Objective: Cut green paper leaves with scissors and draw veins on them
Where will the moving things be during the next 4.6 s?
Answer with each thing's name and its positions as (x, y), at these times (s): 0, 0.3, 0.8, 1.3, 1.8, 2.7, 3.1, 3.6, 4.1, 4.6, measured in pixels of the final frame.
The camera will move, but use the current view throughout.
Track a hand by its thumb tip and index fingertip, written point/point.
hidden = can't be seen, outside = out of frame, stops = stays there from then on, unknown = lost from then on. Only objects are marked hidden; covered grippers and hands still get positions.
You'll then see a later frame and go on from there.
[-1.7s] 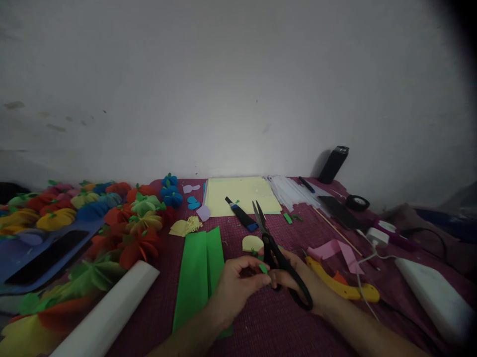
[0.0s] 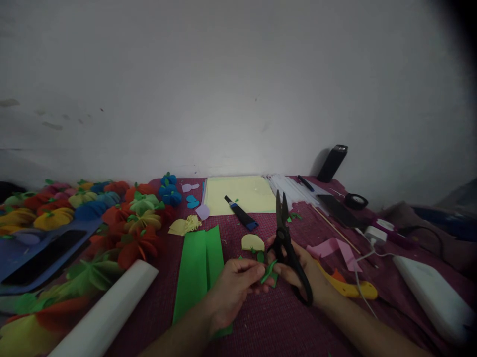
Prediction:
black-handled scissors: (285, 246) (290, 247) (280, 250) (276, 248) (285, 241) (281, 244) (282, 245) (286, 231) (277, 230) (280, 230)
green paper leaf: (268, 273) (265, 271) (266, 270) (266, 277) (262, 269) (263, 264) (254, 266) (245, 265) stops
left hand: (268, 267)/(269, 275) (265, 269)/(258, 265) (264, 262)/(262, 276) (264, 269)/(266, 281) (266, 267)/(264, 280) (250, 247)/(259, 259) (258, 260)/(255, 266) (235, 249)/(230, 238) unknown
right hand: (273, 266)/(271, 247) (274, 271)/(272, 244) (268, 271)/(264, 248) (267, 268)/(263, 246) (270, 256)/(271, 239) (268, 260)/(266, 246) (268, 259)/(266, 246) (273, 246)/(271, 230) stops

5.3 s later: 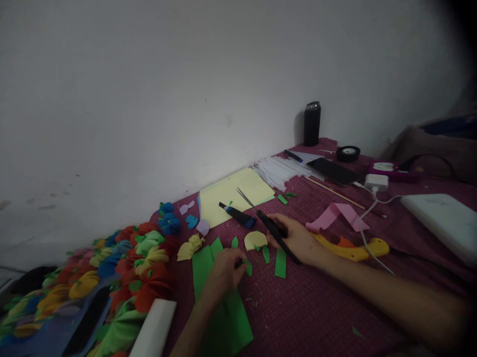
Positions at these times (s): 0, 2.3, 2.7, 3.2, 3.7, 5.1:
black-handled scissors: (268, 223) (261, 264) (236, 327) stops
green paper leaf: (248, 268) hidden hidden (235, 256) stops
large green paper sheet: (226, 307) (223, 297) (180, 315) stops
green paper strip: hidden hidden (246, 264) (249, 263) (262, 267) (270, 273)
left hand: (243, 266)/(247, 264) (206, 245)/(216, 249) (237, 245)/(246, 240) (246, 257)/(260, 255) (261, 266)/(271, 282) (275, 276)/(281, 293)
right hand: (268, 239)/(262, 223) (277, 272)/(261, 257) (280, 283)/(276, 285) (267, 282)/(253, 291) (263, 263)/(266, 265) (262, 265)/(268, 267)

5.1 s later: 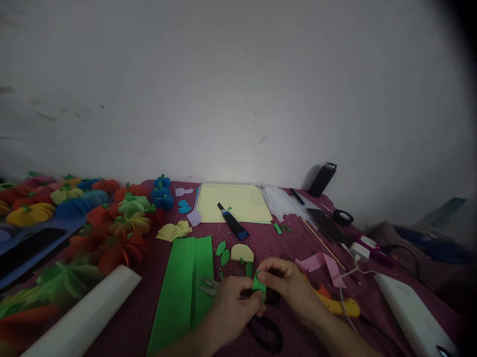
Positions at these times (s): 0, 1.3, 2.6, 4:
black-handled scissors: (257, 322) (257, 322) (257, 322) (245, 304)
green paper strip: (259, 287) (259, 276) (256, 284) (221, 241)
left hand: (262, 291)/(262, 310) (258, 284)/(260, 301) (258, 274)/(265, 287) (223, 233)/(219, 234)
right hand: (257, 275)/(259, 280) (261, 267)/(262, 269) (260, 268)/(265, 282) (277, 324)/(253, 290)

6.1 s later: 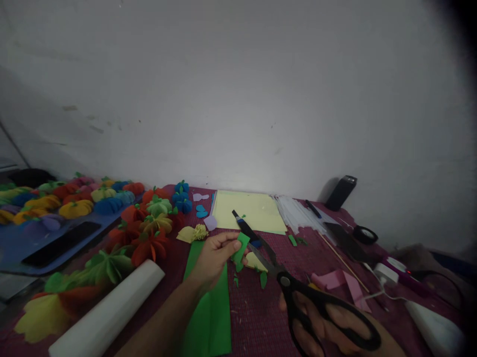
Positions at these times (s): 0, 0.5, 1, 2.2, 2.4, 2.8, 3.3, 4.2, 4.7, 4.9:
black-handled scissors: hidden (289, 287) (287, 285) (290, 260) (299, 257) (309, 258) (281, 274) (267, 310) stops
green paper strip: (241, 248) (247, 262) (246, 261) (266, 289) (274, 283) (272, 273) (241, 248) (271, 279) (272, 282) (272, 287)
left hand: (243, 242)/(245, 241) (253, 258)/(253, 261) (253, 256)/(251, 264) (271, 282)/(260, 288) (267, 292)/(258, 303) (268, 284)/(270, 299) (244, 245)/(240, 249) (269, 277)/(269, 281) (274, 283)/(268, 277) (274, 286)/(272, 286)

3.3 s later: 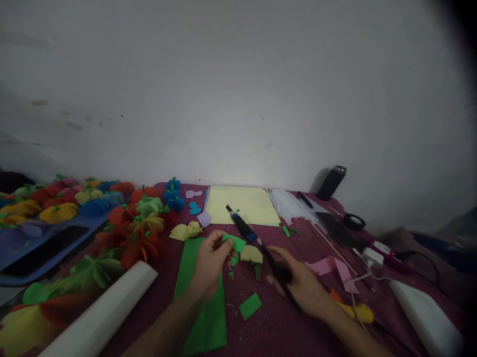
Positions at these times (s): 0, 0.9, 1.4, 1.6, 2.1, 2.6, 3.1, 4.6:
black-handled scissors: (274, 266) (261, 302) stops
green paper strip: (234, 243) (265, 272) (266, 274) (265, 279) (267, 277) (264, 268) (264, 264) (269, 269)
left hand: (237, 240)/(233, 244) (262, 269)/(263, 273) (267, 275)/(262, 270) (268, 278)/(265, 278) (264, 276)/(267, 276) (268, 276)/(269, 266) (262, 262)/(262, 270) (265, 272)/(261, 272)
right hand: (270, 278)/(266, 255) (270, 269)/(269, 272) (274, 278)/(270, 272) (270, 278)/(269, 279) (276, 277)/(270, 277) (276, 269)/(272, 262) (268, 276)/(270, 263) (278, 271)/(281, 276)

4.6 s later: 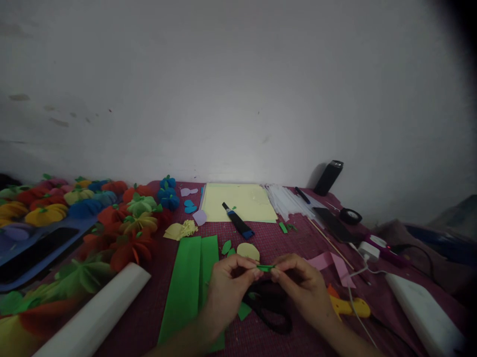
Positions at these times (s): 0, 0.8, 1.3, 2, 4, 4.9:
black-handled scissors: (257, 300) (257, 300) (257, 300) (257, 300) (282, 283) (260, 288)
green paper strip: (265, 268) (248, 258) (245, 253) (255, 257) (229, 249) (235, 257)
left hand: (261, 271)/(257, 272) (258, 264)/(258, 267) (248, 251)/(243, 259) (235, 237)/(236, 239) (228, 238)/(228, 241) (234, 244)/(231, 251)
right hand: (274, 270)/(278, 275) (261, 260)/(270, 251) (265, 258)/(262, 253) (257, 267)/(260, 279) (285, 308)/(271, 280) (272, 325)/(253, 282)

